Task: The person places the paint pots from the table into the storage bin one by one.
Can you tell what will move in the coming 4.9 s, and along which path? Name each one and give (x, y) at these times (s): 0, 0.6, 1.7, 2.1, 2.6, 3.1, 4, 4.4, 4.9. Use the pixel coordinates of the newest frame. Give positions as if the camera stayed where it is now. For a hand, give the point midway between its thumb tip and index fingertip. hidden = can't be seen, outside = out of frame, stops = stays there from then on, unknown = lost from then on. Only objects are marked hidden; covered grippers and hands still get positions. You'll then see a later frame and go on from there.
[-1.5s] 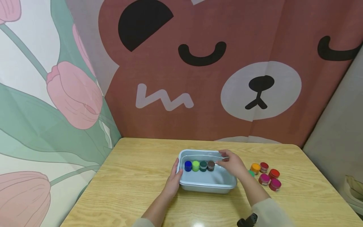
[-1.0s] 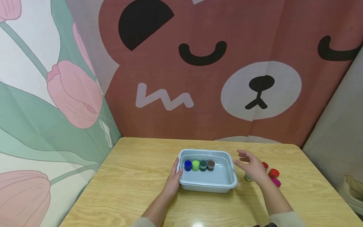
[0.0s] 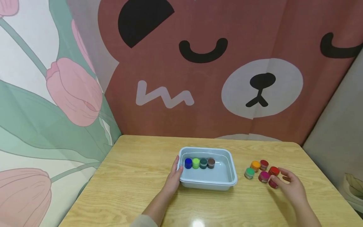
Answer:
magenta paint pot: (273, 183) (275, 182) (269, 169) (249, 162) (225, 159) (209, 159) (192, 167) (189, 169) (187, 169)
right hand: (278, 171) (277, 178) (269, 166) (249, 160) (225, 158) (208, 159) (191, 168) (189, 170) (187, 169)

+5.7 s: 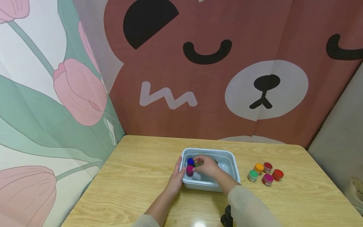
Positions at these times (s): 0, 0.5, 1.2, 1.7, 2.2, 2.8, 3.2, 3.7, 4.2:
right hand: (194, 166) (202, 162) (225, 156) (247, 156) (265, 166) (271, 173) stops

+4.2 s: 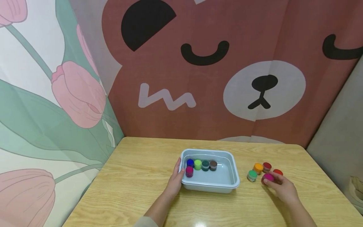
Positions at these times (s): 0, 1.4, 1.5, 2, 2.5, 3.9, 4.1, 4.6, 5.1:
magenta paint pot: (268, 179) (245, 160) (239, 159) (220, 157) (208, 158) (198, 167) (197, 168) stops
right hand: (268, 175) (244, 157) (238, 156) (219, 155) (207, 157) (197, 168) (197, 169) (197, 170) (198, 166)

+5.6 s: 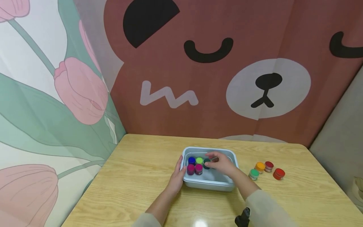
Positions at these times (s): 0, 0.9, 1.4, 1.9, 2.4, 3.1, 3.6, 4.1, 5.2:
mint green paint pot: (254, 175) (254, 175) (254, 175) (254, 175) (254, 174) (255, 173) (255, 168) (247, 161) (214, 160)
right hand: (207, 161) (243, 156) (254, 165) (256, 171) (254, 172) (256, 171) (255, 165) (247, 158) (214, 158)

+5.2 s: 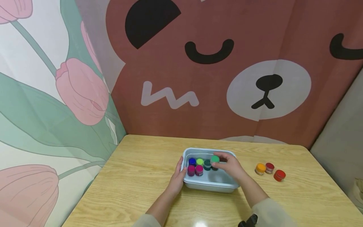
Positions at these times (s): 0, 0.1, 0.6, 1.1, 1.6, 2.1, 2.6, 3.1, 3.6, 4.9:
mint green paint pot: (215, 161) (213, 162) (208, 166) (207, 169) (207, 173) stops
right hand: (214, 159) (212, 160) (207, 167) (206, 169) (207, 169) (209, 167) (218, 159) (237, 156) (260, 157) (283, 169)

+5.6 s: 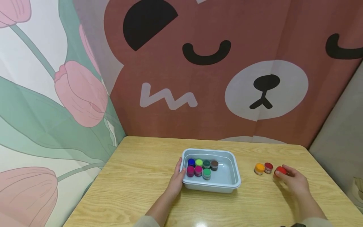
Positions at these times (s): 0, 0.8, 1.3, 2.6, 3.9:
bright red paint pot: (280, 172) (267, 161) (246, 157) (216, 165) (215, 172)
right hand: (283, 167) (267, 157) (245, 154) (214, 164) (213, 171)

